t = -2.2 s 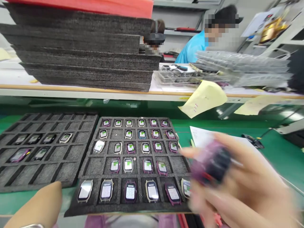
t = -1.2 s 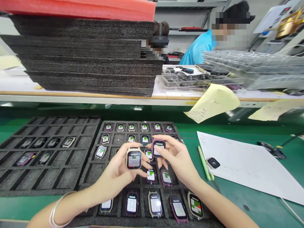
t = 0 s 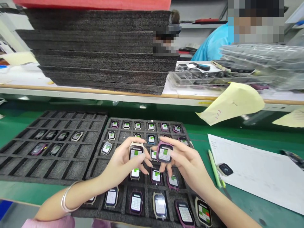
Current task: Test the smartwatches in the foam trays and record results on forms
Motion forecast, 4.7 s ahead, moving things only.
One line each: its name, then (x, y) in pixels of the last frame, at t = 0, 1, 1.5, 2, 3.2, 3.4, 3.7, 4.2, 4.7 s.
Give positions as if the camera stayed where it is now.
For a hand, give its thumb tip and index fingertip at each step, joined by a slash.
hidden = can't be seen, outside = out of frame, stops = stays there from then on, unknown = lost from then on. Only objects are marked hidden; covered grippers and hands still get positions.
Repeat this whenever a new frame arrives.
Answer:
beige smartwatch: (136, 153) (123, 165) (98, 168) (101, 158) stops
purple smartwatch: (164, 153) (180, 166) (193, 175) (192, 176) hidden hidden hidden hidden hidden
purple smartwatch: (136, 203) (136, 203) (136, 203) (134, 203) (144, 165) (146, 158) (143, 154) stops
beige smartwatch: (160, 206) (160, 206) (160, 206) (154, 203) (165, 168) (173, 153) (163, 148) (167, 155) (170, 161)
left hand: (145, 153)/(145, 143) (134, 177)/(133, 146) (97, 175)/(102, 158) (133, 205)/(140, 194) unknown
right hand: (167, 149)/(159, 137) (179, 174)/(173, 153) (194, 181)/(187, 160) (151, 221)/(148, 197) (174, 187)/(159, 159) (179, 166)/(165, 146) (164, 157)/(160, 139) (163, 164)/(165, 144) (169, 158)/(166, 148)

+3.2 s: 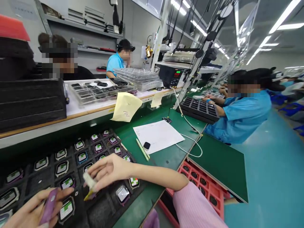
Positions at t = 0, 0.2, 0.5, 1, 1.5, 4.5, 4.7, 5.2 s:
purple smartwatch: (40, 208) (38, 198) (1, 209) outside outside hidden hidden outside
beige smartwatch: (89, 181) (83, 163) (56, 172) (52, 180) (59, 182) (35, 184) (38, 179) (46, 177)
right hand: (97, 193)/(85, 176) (91, 171)/(81, 161) (78, 173)/(75, 157) (77, 181)/(81, 158) (80, 172)/(80, 163) (70, 180)/(67, 157) (73, 174)/(67, 154) (74, 163)/(75, 156)

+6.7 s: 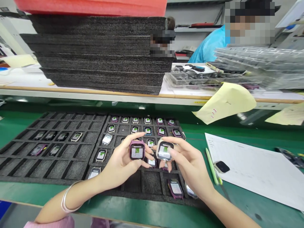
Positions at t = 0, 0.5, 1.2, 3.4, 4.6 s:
purple smartwatch: (137, 150) (134, 149) (133, 162) (133, 181) (133, 181)
beige smartwatch: (165, 151) (162, 152) (150, 170) (153, 184) (153, 184)
beige smartwatch: hidden hidden hidden (111, 178) (140, 147)
purple smartwatch: (175, 188) (175, 188) hidden hidden (166, 154)
left hand: (146, 158)/(146, 135) (143, 155)/(143, 134) (141, 176)/(141, 146) (107, 181)/(114, 174) (145, 149)/(145, 140)
right hand: (168, 147)/(162, 139) (162, 158)/(159, 140) (151, 179)/(145, 160) unknown

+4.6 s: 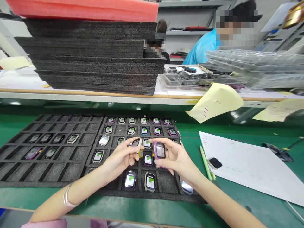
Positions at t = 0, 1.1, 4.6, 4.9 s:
purple smartwatch: (160, 151) (159, 148) (152, 145) (155, 141)
left hand: (140, 147)/(141, 138) (136, 140)/(137, 134) unknown
right hand: (155, 160)/(153, 140) (158, 142)/(153, 135) (152, 153)/(150, 130) (157, 150)/(152, 127)

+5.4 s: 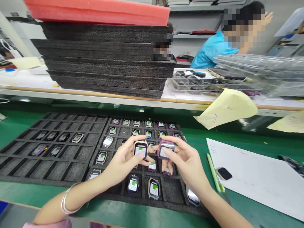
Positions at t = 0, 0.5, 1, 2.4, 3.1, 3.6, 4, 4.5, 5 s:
beige smartwatch: (140, 150) (138, 148) (137, 150) (126, 169) (113, 182) stops
purple smartwatch: (166, 150) (161, 148) (165, 151) (158, 178) (169, 185) (165, 184) stops
beige smartwatch: (94, 175) (94, 175) (94, 175) (94, 175) (93, 176) (93, 176) (90, 176) (111, 172) (142, 157)
beige smartwatch: (192, 196) (192, 196) (192, 196) (192, 196) (192, 196) (185, 189) (188, 186) (170, 156) (177, 148)
left hand: (147, 152)/(148, 137) (145, 156)/(146, 135) (146, 157)/(145, 138) (129, 177)/(132, 154) (111, 188)/(117, 175) (94, 178)/(102, 168) (87, 183)/(94, 172) (112, 187)/(117, 162) (136, 160)/(148, 147)
right hand: (164, 147)/(160, 136) (162, 155)/(159, 134) (168, 148)/(161, 136) (165, 189)/(158, 169) (183, 193)/(175, 179) (190, 196)/(185, 183) (192, 192)/(189, 180) (174, 159)/(175, 148) (172, 145)/(168, 134)

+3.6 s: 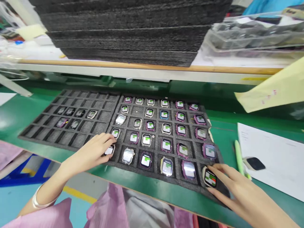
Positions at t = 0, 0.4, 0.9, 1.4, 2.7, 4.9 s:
beige smartwatch: (109, 151) (107, 150) (126, 152) hidden (167, 136) hidden
beige smartwatch: (209, 177) (214, 174) (223, 146) hidden hidden hidden
left hand: (110, 152)/(117, 144) (105, 155)/(110, 146) (127, 164)/(132, 141) (156, 143)/(171, 128) (157, 139)/(163, 119) unknown
right hand: (210, 182)/(205, 169) (213, 179)/(212, 166) (206, 146)/(207, 133) (208, 129)/(200, 114) (196, 134)/(187, 122) unknown

